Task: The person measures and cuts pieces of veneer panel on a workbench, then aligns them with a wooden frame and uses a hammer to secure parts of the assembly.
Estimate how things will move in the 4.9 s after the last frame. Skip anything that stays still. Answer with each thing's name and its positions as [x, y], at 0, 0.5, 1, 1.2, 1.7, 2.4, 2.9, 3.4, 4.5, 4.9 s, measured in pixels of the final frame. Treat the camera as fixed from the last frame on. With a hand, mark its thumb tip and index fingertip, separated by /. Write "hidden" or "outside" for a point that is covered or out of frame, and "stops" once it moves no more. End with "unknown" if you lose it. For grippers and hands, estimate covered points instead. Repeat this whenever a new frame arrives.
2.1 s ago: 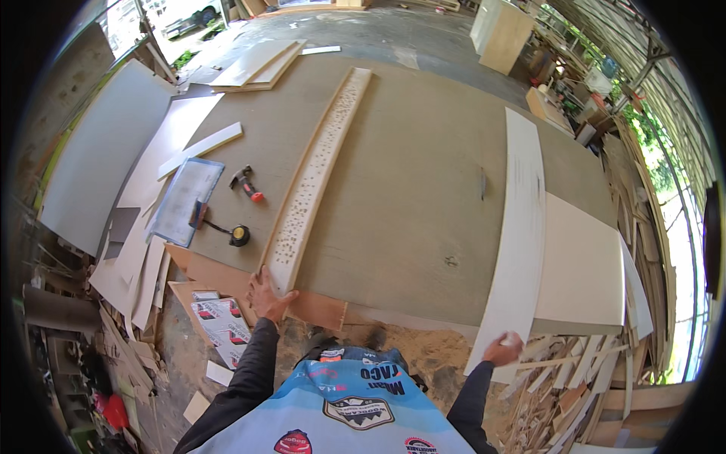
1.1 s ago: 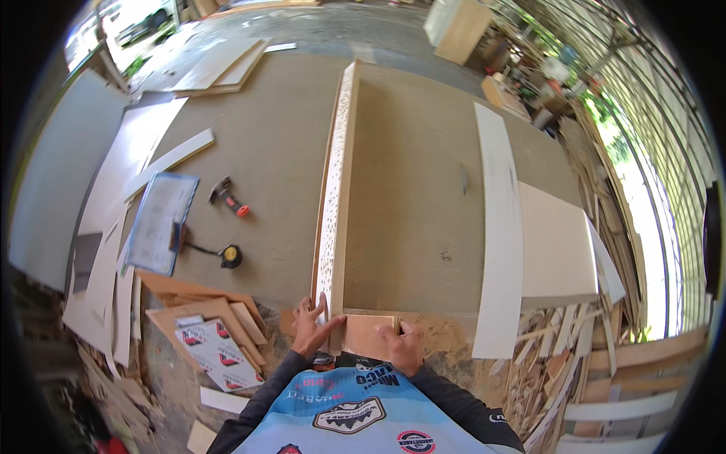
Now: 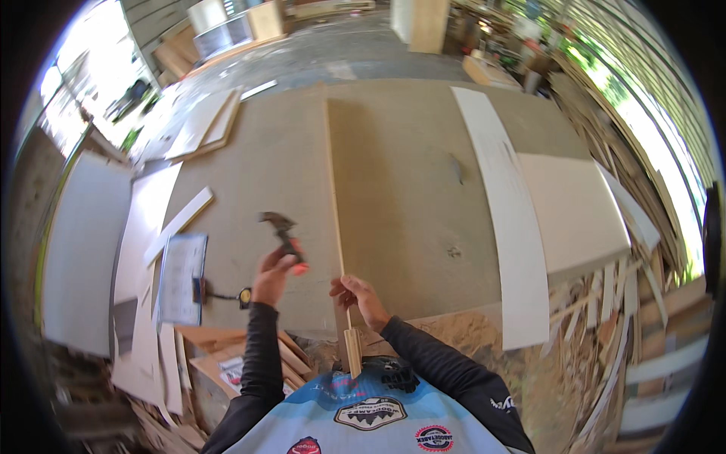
long wooden T-shaped fence with nail holes: [336, 210] [333, 227] [333, 230] [329, 229] [330, 229] [328, 225] [328, 224] [322, 245] [324, 253] [334, 273]
claw hammer with red and black handle: [286, 241] [371, 269] [378, 303] [381, 306] [360, 298] [358, 302] [368, 301] [362, 257] [399, 231] [362, 197]
left hand: [290, 259]/[293, 244] [350, 305]/[333, 283] [336, 295]/[341, 293] [336, 296]/[340, 293] [335, 294]/[342, 296] [324, 292]/[331, 293] [337, 303]/[330, 292] [325, 351]/[324, 330] [314, 396]/[312, 372] [325, 440]/[319, 418]
right hand: [345, 279]/[334, 285] [366, 278]/[364, 284] [378, 302]/[375, 312] [377, 303]/[375, 313] [363, 296]/[362, 306] [360, 297]/[358, 306] [355, 299]/[353, 305] [357, 252]/[354, 261] [394, 228]/[387, 236] [362, 194]/[360, 202]

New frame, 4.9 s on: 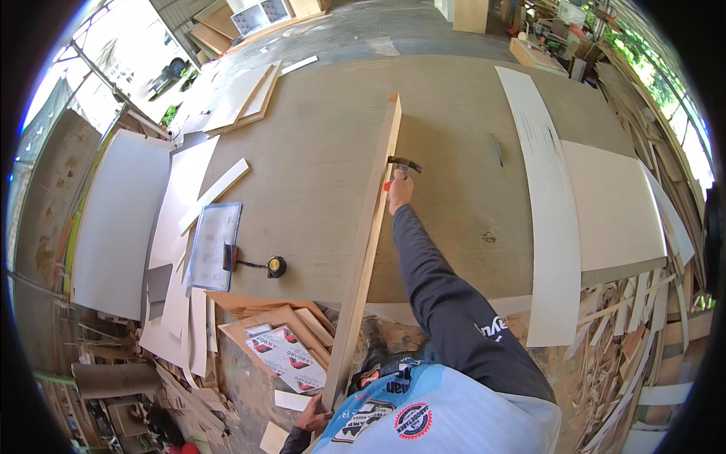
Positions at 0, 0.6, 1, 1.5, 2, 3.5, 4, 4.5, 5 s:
long wooden T-shaped fence with nail holes: [365, 247] [355, 247] [355, 240] [331, 239] [384, 207] [424, 177] stops
claw hammer with red and black handle: [398, 173] [404, 182] [409, 178] [381, 183] [461, 258] [538, 272] [551, 274] [542, 275] [542, 275]
black and yellow tape measure: [276, 267] [276, 267] [276, 267] [276, 267] [276, 267] [276, 267] [277, 258] [508, 234] [556, 222]
left hand: [335, 414]/[334, 391] [329, 415]/[328, 394] [322, 412]/[322, 390] [309, 407]/[308, 383] [380, 335]/[371, 299] [338, 251]/[325, 241] [282, 260]/[267, 259] [497, 261]/[485, 240] [479, 229]/[474, 221]
right hand: [400, 169]/[397, 177] [403, 179]/[397, 188] [398, 174]/[393, 181] [384, 179]/[381, 190] [467, 265]/[466, 272] [544, 279]/[543, 282] [552, 273]/[558, 269] [484, 267]/[487, 229] [532, 244]/[531, 230]

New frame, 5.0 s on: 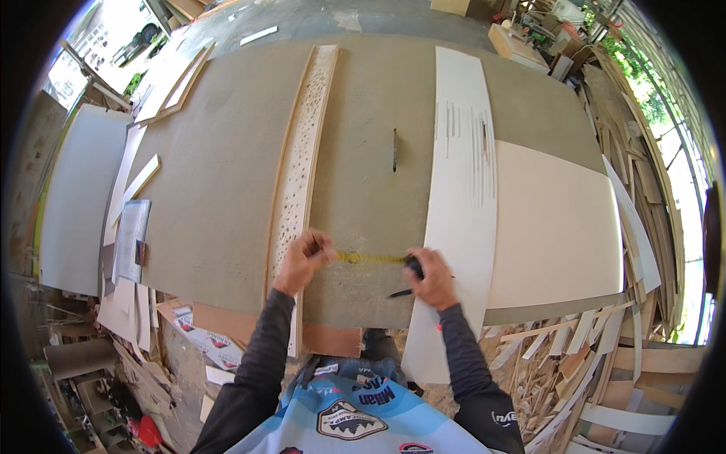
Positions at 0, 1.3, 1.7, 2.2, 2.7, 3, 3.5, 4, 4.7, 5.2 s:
long wooden T-shaped fence with nail holes: [296, 176] [268, 169] [265, 169] [260, 167] [254, 171] [253, 171] stops
black and yellow tape measure: [414, 267] [431, 161] [426, 162] [419, 162] [410, 163] stops
left hand: [332, 253]/[328, 243] [275, 253]/[253, 224] [272, 254]/[251, 224] [265, 253]/[245, 224] [256, 252]/[237, 223] unknown
right hand: [413, 270]/[414, 255] [431, 172]/[430, 163] [428, 171]/[427, 163] [420, 170]/[419, 162] [410, 171]/[410, 162] [409, 170]/[409, 163] stops

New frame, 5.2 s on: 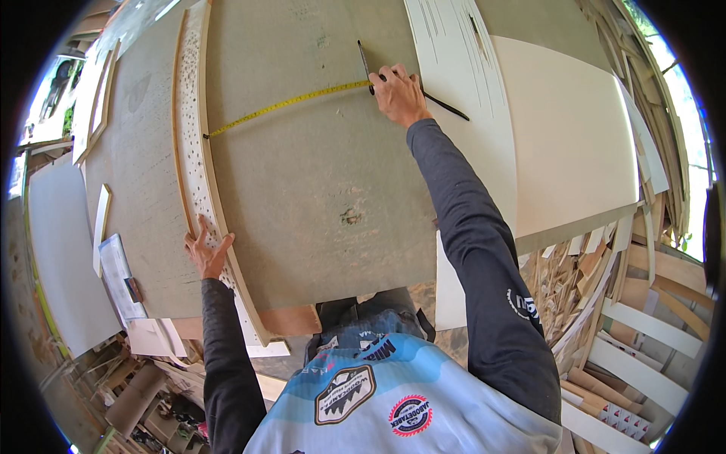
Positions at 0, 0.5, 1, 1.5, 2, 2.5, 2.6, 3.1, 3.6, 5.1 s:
long wooden T-shaped fence with nail holes: [193, 148] [198, 167] stops
claw hammer with red and black handle: [445, 235] [445, 235] [445, 235] [445, 235] [466, 229] [305, 278] [273, 281] [223, 297] [228, 299] [194, 111]
black and yellow tape measure: [380, 83] [380, 84] [262, 163] [182, 276] stops
left hand: [230, 239]/[201, 215] [236, 239]/[205, 215] [239, 228]/[207, 209] [249, 223]/[215, 208] [245, 220]/[212, 203] [217, 183]/[188, 173] [218, 180]/[188, 172] [219, 180]/[190, 171] [218, 179]/[191, 172] [211, 186]/[195, 179]
right hand: [382, 89]/[376, 80] [383, 89]/[378, 80] [263, 164]/[258, 141] [192, 273]/[179, 258] [470, 229]/[489, 216] [328, 259]/[340, 253] [292, 278]/[302, 267] [247, 301]/[242, 283] [245, 302]/[246, 285] [205, 112]/[221, 115]

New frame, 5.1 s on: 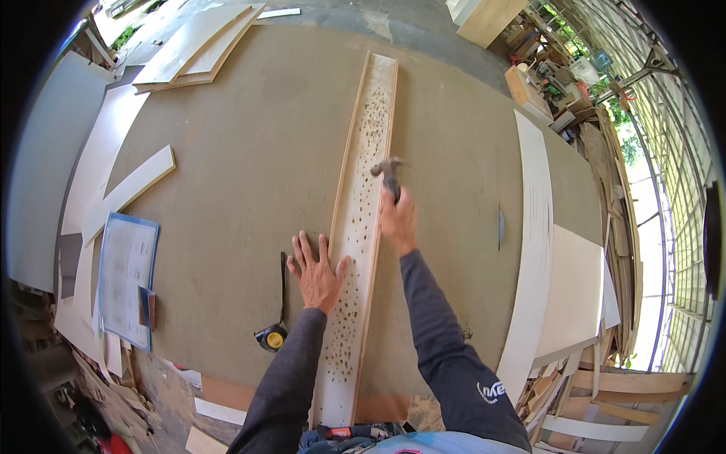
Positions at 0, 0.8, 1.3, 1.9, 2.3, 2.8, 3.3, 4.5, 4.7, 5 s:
claw hammer with red and black handle: [391, 185] [410, 102] [387, 113] [261, 239] stops
long white laminate strip: [537, 250] [537, 250] [537, 250] [537, 250] [520, 265] [511, 274] [429, 267] [443, 265] stops
left hand: [346, 259]/[321, 239] [352, 260]/[328, 239] [349, 261]/[324, 241] [331, 247]/[308, 228] [338, 271]/[326, 257] [454, 393]/[450, 382] [363, 400]/[360, 387] [475, 361]/[471, 356] [491, 342]/[477, 336] [505, 342]/[485, 333]
right hand: [385, 188]/[388, 199] [400, 106]/[411, 112] [382, 117]/[394, 123] [344, 284]/[351, 265] [509, 375]/[521, 377] [500, 376]/[493, 377] [420, 380]/[420, 377] [543, 359]/[539, 356] [557, 352]/[553, 351] [568, 340]/[564, 341]

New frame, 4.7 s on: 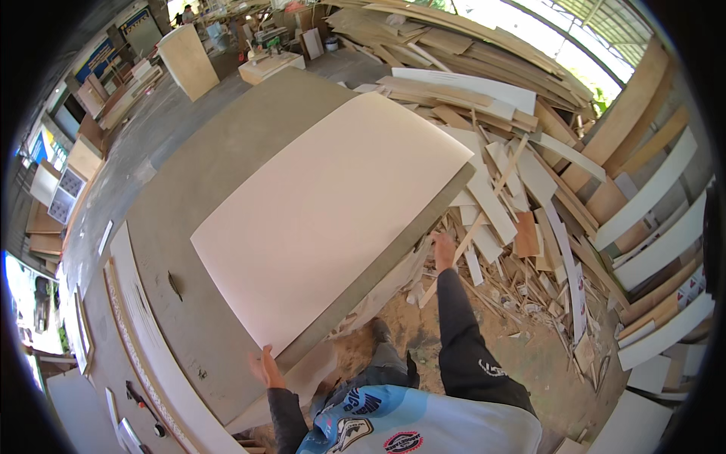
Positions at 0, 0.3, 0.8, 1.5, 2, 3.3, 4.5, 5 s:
wide pale pink veneer sheet: [323, 207] [331, 202] [328, 206] [312, 237] [258, 326] [245, 371] [240, 344] [232, 336]
left hand: [267, 347]/[255, 352] [282, 334]/[254, 346] [279, 337]/[255, 354] [269, 348]/[255, 346] outside/[222, 452] [215, 395]/[197, 391] unknown
right hand: [431, 235]/[434, 235] [433, 208]/[439, 209] [436, 184]/[451, 185] [449, 183]/[449, 187] [437, 221]/[437, 224] [371, 359]/[386, 344] [337, 363]/[356, 344] [317, 348]/[340, 332]

